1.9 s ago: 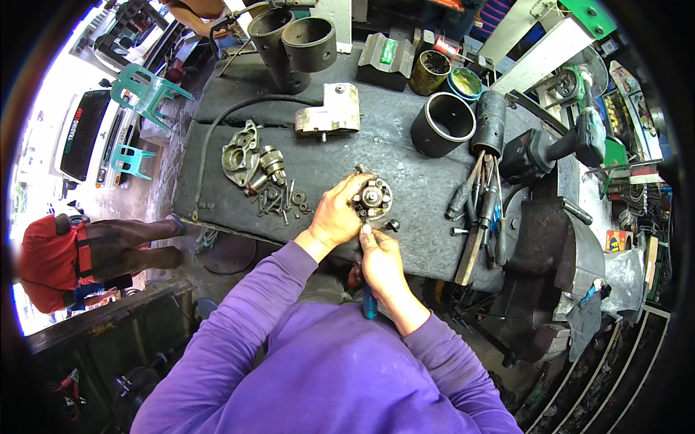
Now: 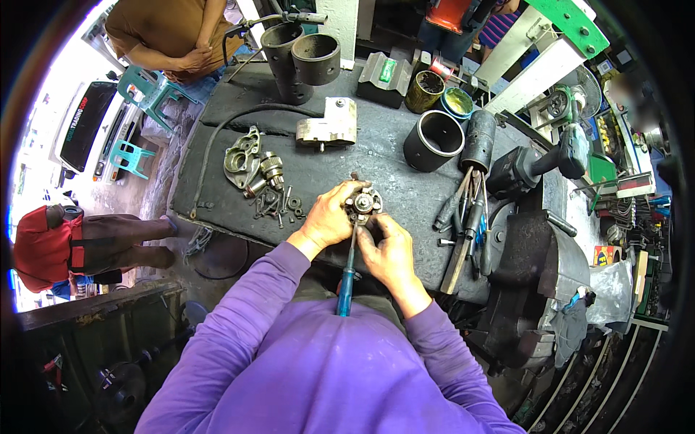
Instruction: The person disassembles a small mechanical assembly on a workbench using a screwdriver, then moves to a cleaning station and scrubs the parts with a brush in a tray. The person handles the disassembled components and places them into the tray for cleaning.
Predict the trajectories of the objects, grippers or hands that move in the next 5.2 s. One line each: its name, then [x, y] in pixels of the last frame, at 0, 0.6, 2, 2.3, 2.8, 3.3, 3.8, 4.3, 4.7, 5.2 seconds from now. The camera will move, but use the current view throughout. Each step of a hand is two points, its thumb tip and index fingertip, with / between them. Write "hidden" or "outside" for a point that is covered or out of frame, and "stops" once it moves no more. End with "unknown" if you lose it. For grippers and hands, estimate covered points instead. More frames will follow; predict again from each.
blue-handled screwdriver: [349, 271] [372, 274] [423, 217] stops
round brush holder ring: [364, 202] [362, 200] [300, 170] stops
copper and steel armature: [364, 202] [363, 200] [368, 207] [368, 207] [366, 202] [320, 199] [309, 210] [325, 193] [311, 192] [311, 192]
left hand: [369, 215]/[365, 184] [373, 222]/[366, 182] [298, 183]/[298, 152] [347, 222]/[348, 190] [377, 206]/[367, 194] [317, 165]/[300, 169] [313, 188]/[302, 189] [336, 183]/[320, 163] [366, 129]/[327, 92] [350, 147]/[323, 95]
right hand: [365, 233]/[371, 222] [368, 289]/[369, 277] [388, 252]/[410, 232] [392, 252]/[411, 235] [394, 246]/[405, 230] [401, 247]/[409, 234] [364, 262]/[372, 251] [390, 262]/[399, 251] [401, 249]/[410, 238] [417, 254]/[423, 244]

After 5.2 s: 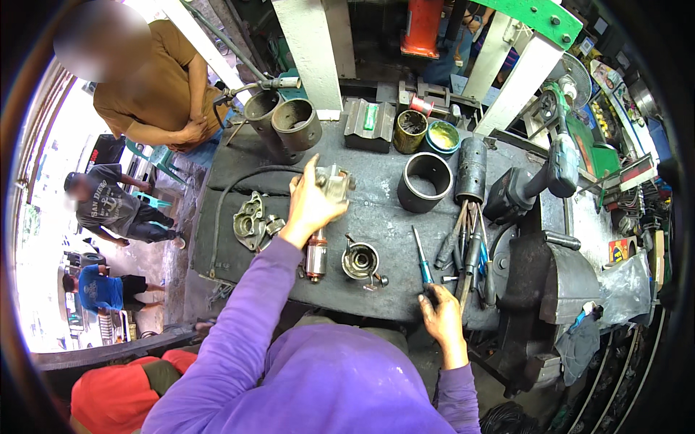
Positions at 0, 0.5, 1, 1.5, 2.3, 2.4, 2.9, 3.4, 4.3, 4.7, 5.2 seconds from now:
blocky silver solenoid housing: [329, 184] [276, 240] [190, 263] [208, 271] [214, 290] [216, 286] [220, 285] [216, 288] [204, 308] [199, 312] hidden
cast metal flanged end housing: [250, 221] [250, 221] [250, 221] [250, 225] [244, 254] [248, 254] [234, 253] [255, 261] [243, 294] [233, 291] hidden
left hand: [345, 205]/[313, 158] [307, 278]/[270, 233] [189, 276]/[179, 233] [177, 262]/[208, 248] [198, 263]/[214, 250] [196, 265]/[216, 251] [195, 263]/[212, 250] [195, 262]/[212, 252] [201, 274]/[219, 275] [206, 290]/[215, 282] unknown
right hand: [422, 297]/[428, 286] [427, 265]/[431, 253] [381, 256]/[387, 243] [274, 216]/[256, 196] [246, 269]/[272, 249] [248, 271]/[274, 251] [248, 269]/[250, 246] [313, 225]/[314, 216] [246, 282]/[251, 268] [324, 291]/[333, 289] [357, 268]/[398, 250]

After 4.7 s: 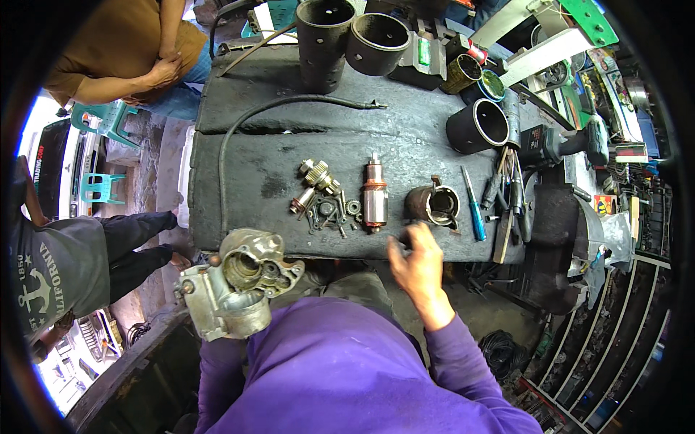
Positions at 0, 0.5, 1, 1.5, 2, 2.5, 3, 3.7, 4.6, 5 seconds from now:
dark cylindrical motor casing: [433, 205] [435, 205] [449, 206] [287, 300] [243, 211] stops
copper and steel armature: [375, 195] [375, 195] [375, 195] [375, 195] [375, 195] [375, 195] [367, 185] [365, 185] [365, 200] [361, 204]
right hand: [388, 242]/[401, 239] [410, 212]/[452, 191] [434, 215]/[457, 177] [303, 298]/[312, 249] [241, 218]/[267, 175] [340, 209]/[352, 196] [346, 208]/[354, 200] [334, 211]/[345, 207] [372, 188]/[350, 178] [266, 271]/[254, 242]

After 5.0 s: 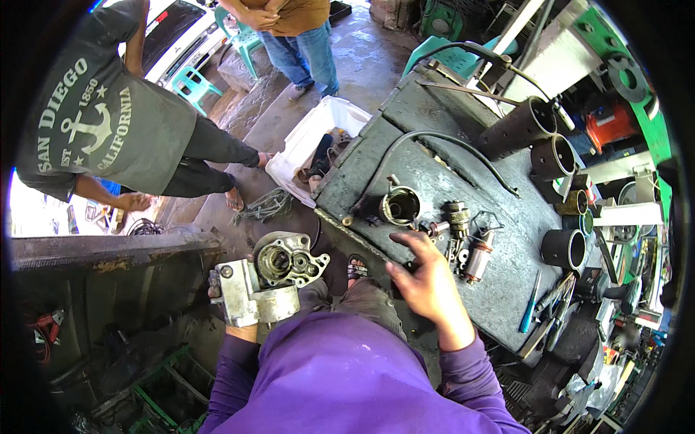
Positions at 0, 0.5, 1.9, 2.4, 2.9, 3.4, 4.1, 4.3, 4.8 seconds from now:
dark cylindrical motor casing: [400, 206] [400, 205] [261, 146] [264, 109] [217, 45] [234, 36] [293, 23] [313, 18] [340, 3]
blocky silver solenoid housing: hidden [229, 295] [199, 199] [199, 122] [170, 78] [183, 72] [221, 39] [237, 23] [280, 1]
cast metal flanged end housing: hidden [256, 263] [223, 168] [218, 103] [186, 60] [198, 58] [235, 31] [251, 17] outside
right hand: [396, 265]/[400, 236] [399, 214]/[401, 191] [283, 153]/[278, 139] [279, 114]/[279, 107] [226, 52]/[224, 49] [241, 37]/[240, 34] [300, 24]/[302, 21] [319, 20]/[322, 17] [345, 5]/[347, 4]

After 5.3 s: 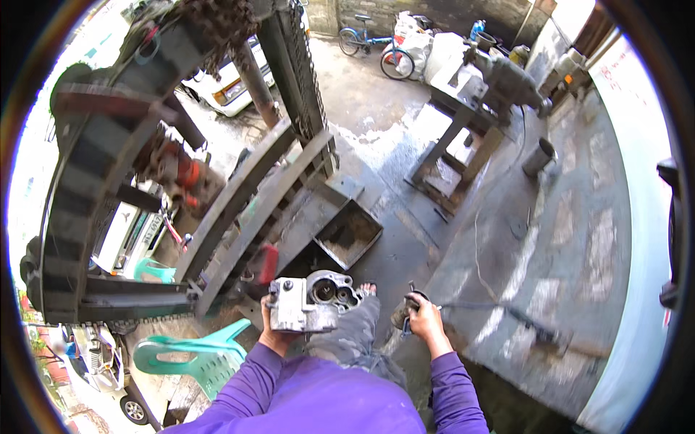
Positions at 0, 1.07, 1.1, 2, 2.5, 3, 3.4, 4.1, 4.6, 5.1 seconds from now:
round brush holder ring: hidden hidden hidden hidden hidden hidden hidden [385, 244] [383, 240] [387, 220]
dark cylindrical motor casing: [412, 307] [304, 151] stops
blocky silver solenoid housing: [300, 307] [338, 324] [337, 322] [322, 242] [319, 217] [340, 224] [343, 241] [348, 258] [348, 232] [360, 235]
cast metal flanged end housing: [331, 291] [339, 283] [339, 281] [330, 211] [332, 187] [361, 204] [368, 235] [371, 247] [352, 227] [358, 225]
left hand: [265, 297]/[292, 281] [298, 331]/[305, 306] [297, 329]/[304, 304] [291, 241]/[301, 227] [291, 213]/[309, 200] [318, 213]/[341, 212] [325, 225]/[352, 232] [333, 247]/[354, 245] [342, 229]/[348, 226] [365, 249]/[366, 231]
right hand: [410, 308]/[409, 294] [312, 164]/[298, 162] [313, 164]/[299, 163] [325, 142]/[327, 134] [339, 169]/[339, 184] [370, 209]/[359, 212] [388, 231]/[372, 235] [389, 245]/[388, 242] [387, 238]/[387, 236] [389, 219]/[389, 216]

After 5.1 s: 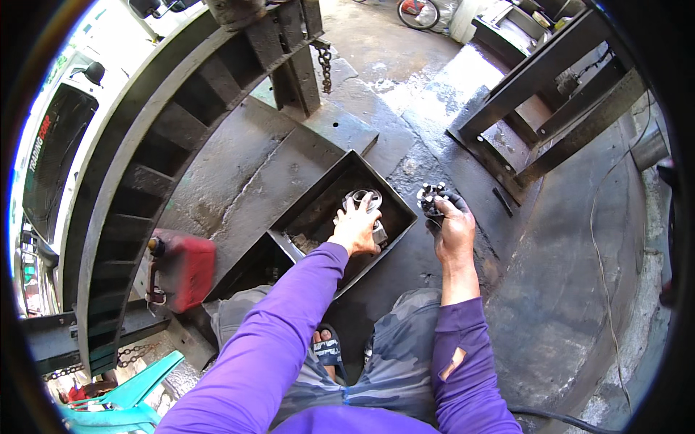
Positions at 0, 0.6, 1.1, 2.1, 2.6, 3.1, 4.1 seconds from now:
round brush holder ring: [432, 199] [410, 196] [321, 230] [328, 239] [332, 245] [253, 289] hidden
blocky silver solenoid housing: [367, 226] [356, 237] stops
two-compartment metal tray: [304, 250] [304, 250] [297, 265] [299, 254] [299, 254] [299, 254] [295, 249]
left hand: [373, 251]/[378, 216] [313, 189]/[306, 163] [270, 258]/[260, 244] [246, 307]/[238, 289] [256, 321]/[249, 305] [189, 331]/[174, 317] [247, 308]/[250, 310]
right hand: [438, 199]/[438, 192] [417, 196]/[415, 190] [325, 242]/[325, 226] [346, 210]/[340, 199] [348, 261]/[335, 241] [264, 297]/[248, 273] [339, 298]/[327, 275]

